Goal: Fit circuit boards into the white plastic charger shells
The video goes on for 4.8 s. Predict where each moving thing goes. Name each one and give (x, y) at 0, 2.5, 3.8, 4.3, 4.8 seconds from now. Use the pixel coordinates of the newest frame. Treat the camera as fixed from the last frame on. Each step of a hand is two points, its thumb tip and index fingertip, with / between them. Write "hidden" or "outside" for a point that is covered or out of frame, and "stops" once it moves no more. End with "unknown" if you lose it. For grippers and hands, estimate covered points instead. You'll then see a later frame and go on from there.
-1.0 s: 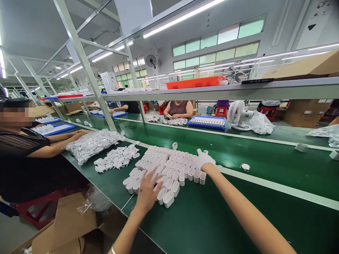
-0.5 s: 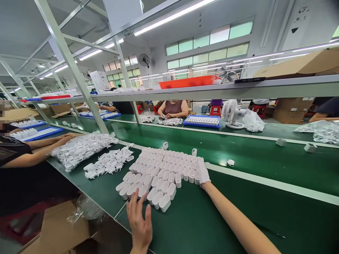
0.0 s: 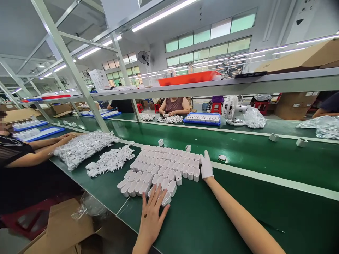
left hand: (166, 204)/(167, 189) (129, 170)/(129, 173) (131, 164)/(130, 164) (133, 164)/(132, 164) (128, 195)/(114, 176)

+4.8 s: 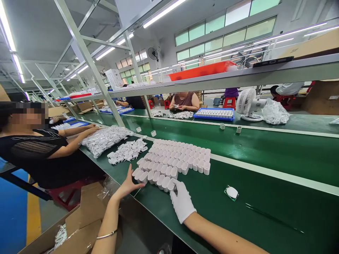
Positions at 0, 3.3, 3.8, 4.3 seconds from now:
left hand: (143, 181)/(131, 164) (246, 210)/(243, 190) (175, 197)/(174, 186) (190, 202)/(183, 183)

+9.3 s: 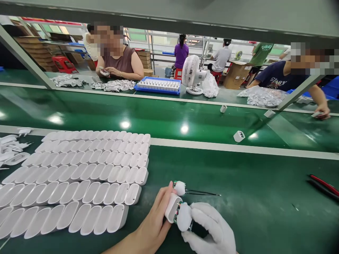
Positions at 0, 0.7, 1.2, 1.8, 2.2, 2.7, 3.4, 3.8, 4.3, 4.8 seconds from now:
black tweezers: (203, 193) (203, 193) (203, 193) (203, 193) (185, 207) (191, 209) (202, 205) (211, 201) stops
white charger shell: (173, 208) (177, 211) (183, 224) (171, 222) (172, 224) (176, 231) (165, 236) (212, 138) (205, 143) (205, 143)
white charger shell: (117, 218) (117, 218) (117, 218) (117, 218) (117, 218) (117, 218) (117, 218) (142, 202) (143, 216) (180, 196)
green circuit board with white pad: (184, 217) (182, 217) (180, 222) (172, 214) (173, 218) (175, 222) hidden hidden hidden hidden
green circuit board with white pad: (180, 188) (180, 188) (180, 188) (180, 188) (180, 188) (180, 188) (180, 188) (180, 188) (172, 192) (196, 192)
left hand: (169, 211)/(172, 185) (165, 211)/(174, 188) (181, 221)/(186, 198) (178, 217)/(182, 203) (178, 227)/(180, 214) (178, 228)/(182, 220) (156, 211)/(162, 192) (126, 214)/(140, 204) (142, 224)/(143, 200) (180, 206)/(182, 187)
right hand: (190, 224)/(193, 214) (187, 222)/(185, 212) (178, 215)/(172, 202) (204, 190)/(200, 191) (205, 203)/(192, 205) (208, 205)/(197, 207) (175, 190)/(175, 193) (206, 131)/(204, 129) (172, 204)/(162, 188) (199, 206)/(197, 188)

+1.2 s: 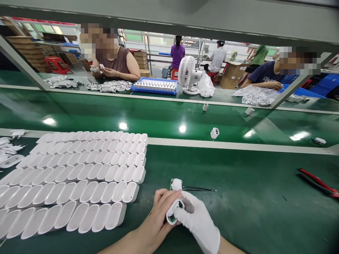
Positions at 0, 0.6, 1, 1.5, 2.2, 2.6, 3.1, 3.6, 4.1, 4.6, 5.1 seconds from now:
black tweezers: (199, 189) (199, 189) (181, 202) (186, 203) (195, 197) (202, 193) stops
white charger shell: (174, 212) (164, 211) (166, 214) (169, 221) (157, 223) (205, 136) (196, 139) stops
white charger shell: (115, 215) (115, 215) (115, 215) (115, 215) (115, 215) (139, 199) (140, 213) (176, 192) (173, 196) stops
green circuit board with white pad: (174, 214) (167, 208) (169, 212) (171, 216) hidden hidden hidden hidden hidden hidden hidden
green circuit board with white pad: (176, 185) (176, 185) (176, 185) (176, 185) (176, 185) (176, 185) (169, 189) (192, 189) (184, 197) (181, 198) (177, 196)
left hand: (177, 215)/(181, 194) (174, 211)/(178, 199) (173, 221)/(176, 209) (174, 222)/(178, 215) (153, 207)/(158, 189) (123, 212)/(137, 201) (139, 221)/(140, 197) (177, 202)/(178, 184) (178, 203)/(180, 188) (177, 206)/(182, 188) (176, 207)/(179, 186)
right hand: (174, 209)/(168, 198) (199, 186)/(195, 187) (200, 197)/(187, 200) (202, 200)/(192, 202) (171, 187)/(171, 189) (201, 129)/(199, 128) (168, 200)/(158, 185) (194, 201)/(192, 184) (186, 205)/(186, 193) (186, 202)/(179, 193) (178, 212)/(174, 189)

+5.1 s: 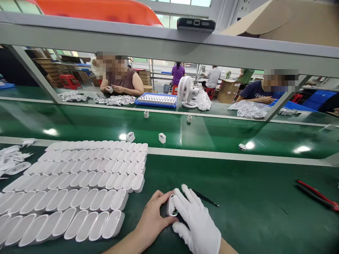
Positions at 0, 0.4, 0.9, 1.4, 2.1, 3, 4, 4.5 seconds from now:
black tweezers: (204, 198) (204, 198) (204, 198) (204, 198) (204, 198) (182, 199) (183, 199) (197, 194)
green circuit board with white pad: (175, 207) (183, 212) (177, 211) (176, 210) (171, 205) (173, 206) stops
left hand: (174, 217)/(177, 195) (174, 220)/(180, 201) (171, 215)/(178, 203) (169, 215)/(178, 201) (168, 214)/(175, 193) (172, 213)/(179, 201) (173, 214)/(180, 202) (159, 208)/(170, 186)
right hand: (176, 223)/(172, 196) (188, 218)/(184, 203) (182, 216)/(181, 204) (181, 214)/(173, 202) (199, 193)/(200, 188) (203, 202)/(190, 200) (200, 201)/(187, 201) (190, 207)/(185, 187)

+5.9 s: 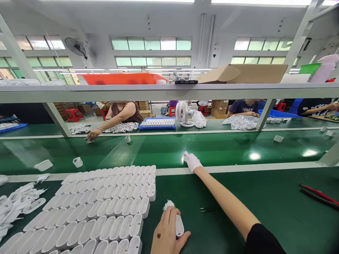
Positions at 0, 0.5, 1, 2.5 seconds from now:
white charger shell: hidden hidden (180, 210) (197, 163)
left hand: (181, 231)/(181, 216) (183, 224)/(180, 210) (177, 209)/(174, 198) (170, 218)/(171, 197)

